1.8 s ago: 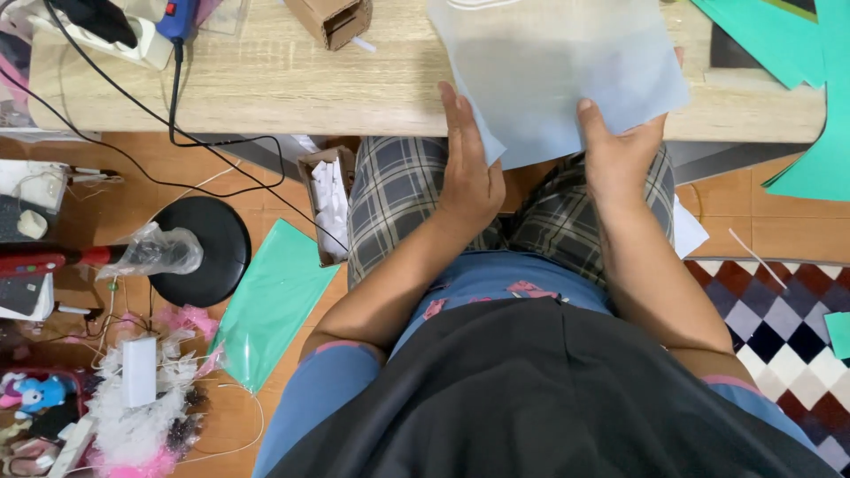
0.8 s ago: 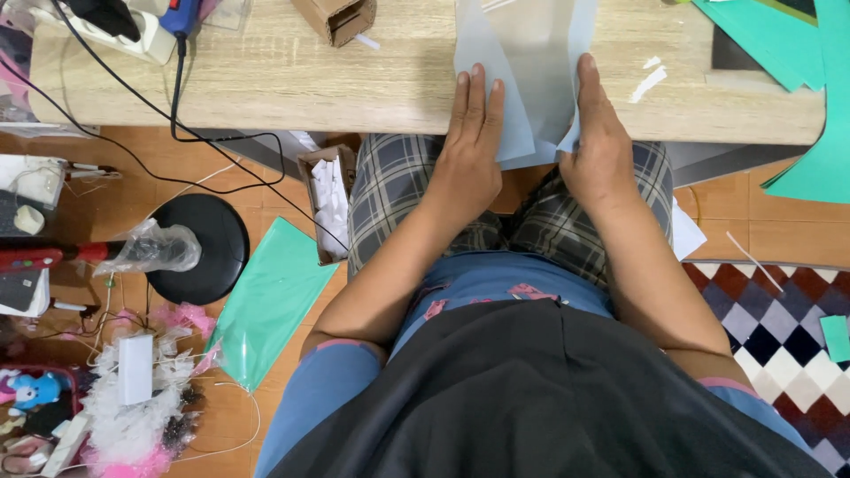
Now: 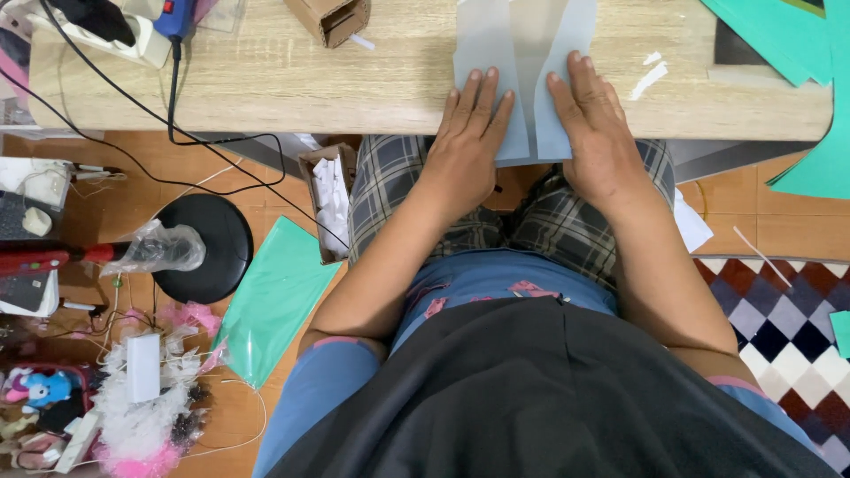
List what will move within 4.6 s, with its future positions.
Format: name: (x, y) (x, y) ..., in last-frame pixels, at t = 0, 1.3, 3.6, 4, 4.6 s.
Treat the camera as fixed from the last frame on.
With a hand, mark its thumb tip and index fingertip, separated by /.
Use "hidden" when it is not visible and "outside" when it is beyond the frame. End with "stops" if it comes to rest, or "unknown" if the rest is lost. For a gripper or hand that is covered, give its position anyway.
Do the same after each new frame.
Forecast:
translucent pale blue plastic sheet: (526, 77) (506, 85) outside outside outside
left hand: (476, 150)/(511, 94) (491, 126)/(466, 95) outside outside outside
right hand: (586, 141)/(552, 78) (553, 142)/(527, 106) unknown

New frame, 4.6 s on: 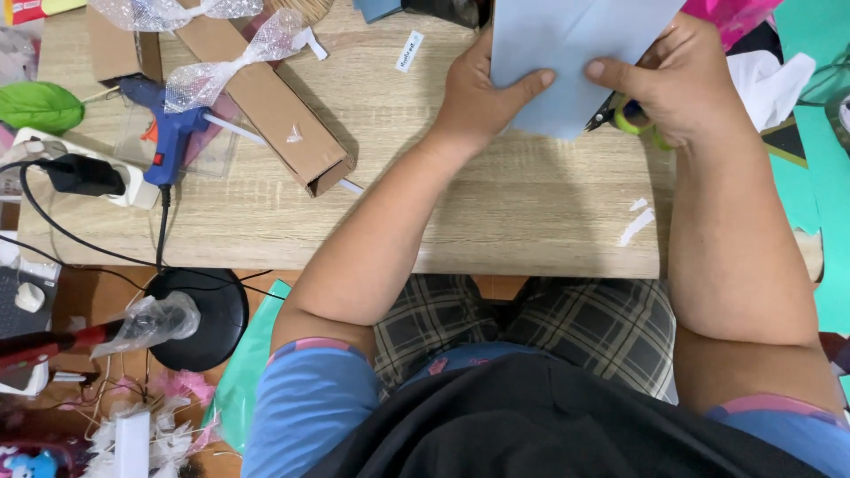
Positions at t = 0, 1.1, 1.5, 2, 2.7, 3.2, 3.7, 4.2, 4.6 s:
translucent pale blue plastic sheet: (568, 50) (588, 114) (599, 128) stops
black device with wrist strap: (445, 9) (445, 9) (458, 16) (455, 15) (473, 16) (475, 21) (460, 36) (465, 32) (467, 32)
left hand: (551, 74)/(537, 29) (551, 110)/(544, 90) (443, 17)/(437, 1) (426, 17)/(415, 7) (436, 10)/(428, 13) (446, 38)/(451, 31) (438, 67)/outside (458, 43)/outside (466, 26)/outside
right hand: (588, 68)/(603, 40) (601, 53)/outside (592, 60)/outside (593, 62)/outside (593, 63)/(614, 4) stops

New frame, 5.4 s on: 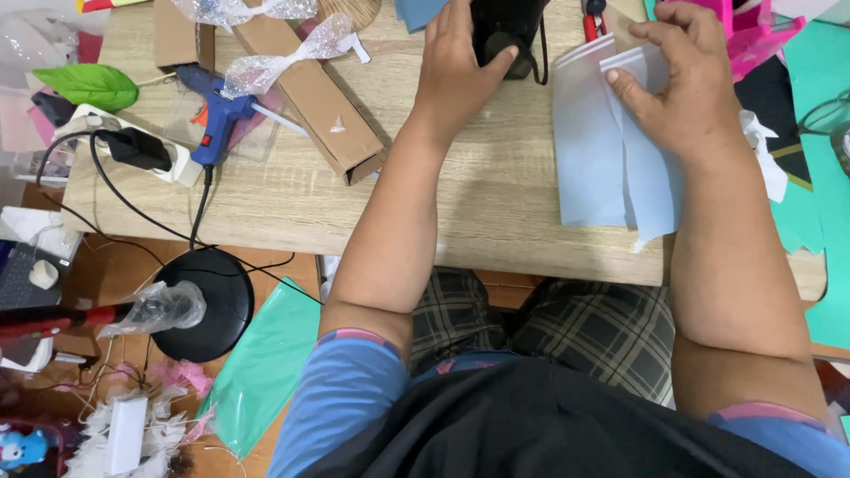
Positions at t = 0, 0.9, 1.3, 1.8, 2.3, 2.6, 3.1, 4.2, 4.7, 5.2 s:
translucent pale blue plastic sheet: (616, 137) (615, 137) (617, 136) (616, 136) (618, 136) (617, 136) (618, 146) (572, 214) (578, 214) (572, 218)
black device with wrist strap: (506, 37) (505, 47) (515, 49) (517, 50) (518, 48) (519, 49) (510, 72) stops
left hand: (510, 52)/outside (523, 38)/(504, 6) (533, 38)/outside (529, 51)/outside (536, 53)/outside (536, 48)/outside (524, 42)/outside (502, 266)/(463, 206) (480, 258)/(465, 208) (472, 260)/(482, 226)
right hand: (615, 72)/(637, 28) (617, 71)/(638, 27) (617, 73)/(637, 27) (617, 75)/(637, 29) (643, 51)/(658, 10) (662, 47)/outside (601, 108)/(642, 31) (657, 247)/(689, 217) (651, 251)/(681, 219) (640, 253)/(671, 220)

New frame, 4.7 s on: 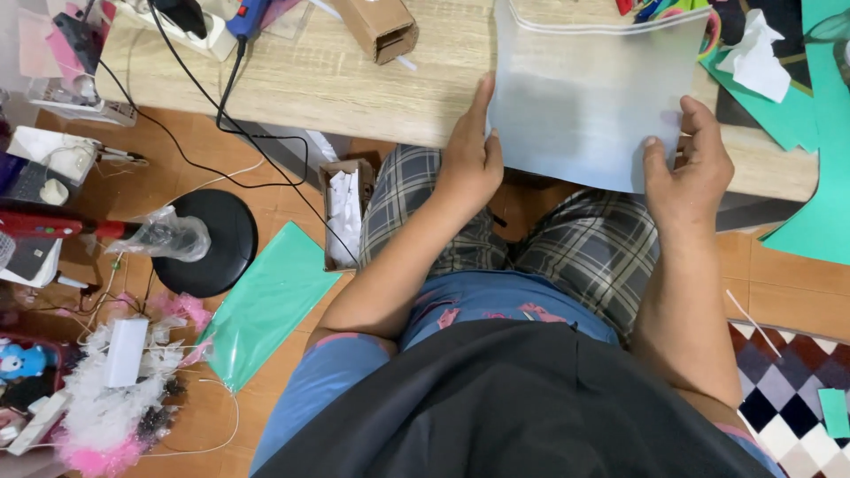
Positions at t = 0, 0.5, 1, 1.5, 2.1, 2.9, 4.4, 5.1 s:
left hand: (494, 134)/(485, 79) (486, 141)/(500, 94) (489, 148)/(512, 107) (490, 152)/(533, 120) (500, 155)/(536, 126) (525, 153)/(548, 139) (517, 151)/(544, 123) (518, 157)/(533, 106)
right hand: (656, 140)/(687, 102) (645, 139)/(678, 100) (631, 144)/(664, 104) (627, 143)/(659, 104) (633, 134)/(661, 98) (625, 134)/(656, 97) (638, 144)/(726, 83) (612, 141)/(700, 97)

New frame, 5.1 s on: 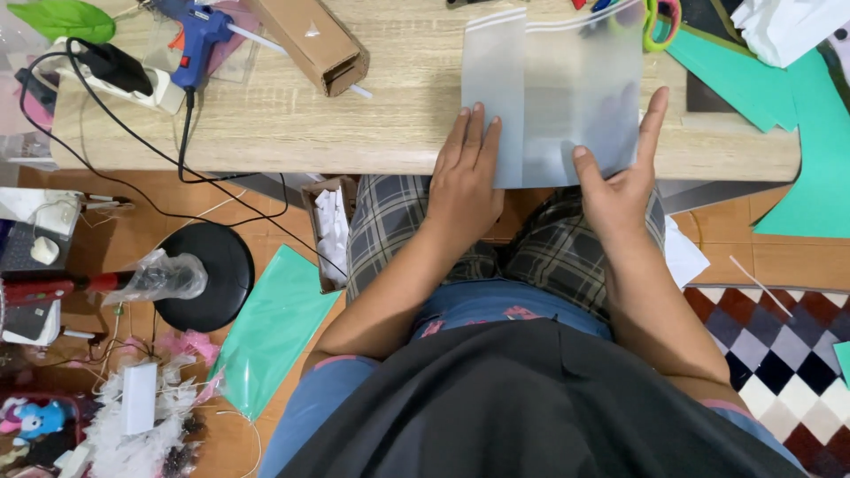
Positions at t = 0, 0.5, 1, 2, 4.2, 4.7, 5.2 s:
translucent pale blue plastic sheet: (554, 98) (559, 95) (559, 101) (532, 104) (508, 112) (515, 112) (513, 129)
left hand: (491, 172)/(497, 122) (487, 176)/(497, 117) (488, 176)/(494, 118) (506, 166)/(502, 109) (401, 158)/(395, 111) (420, 138)/(402, 100) (428, 158)/(418, 117)
right hand: (584, 146)/(667, 94) (602, 142)/(654, 93) (617, 139)/(676, 89) (576, 155)/(545, 123) unknown

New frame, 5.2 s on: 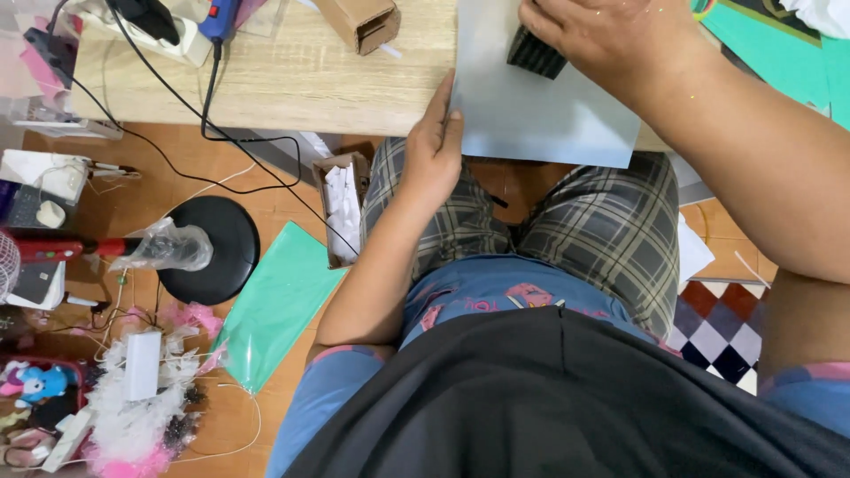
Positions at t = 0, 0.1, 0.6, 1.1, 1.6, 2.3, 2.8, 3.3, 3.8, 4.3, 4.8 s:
translucent pale blue plastic sheet: (545, 86) (548, 97) (554, 119) (554, 101) (557, 108) (565, 123) (540, 113) (541, 113) (543, 113) (543, 113) (538, 118)
black box with printed text: hidden (529, 61) (527, 34) (514, 52) (545, 52) (550, 78) (552, 83) (552, 85) (547, 85) (542, 84) (535, 93)
left hand: (457, 113)/(448, 71) (464, 111)/(447, 69) (505, 114)/(464, 54) (517, 103)/(481, 43) (489, 130)/(467, 73) (513, 182)/(515, 132) (531, 188)/(530, 134) (493, 164)/(538, 137) (484, 166)/(545, 143) (509, 166)/(551, 140) (500, 126)/(475, 78)

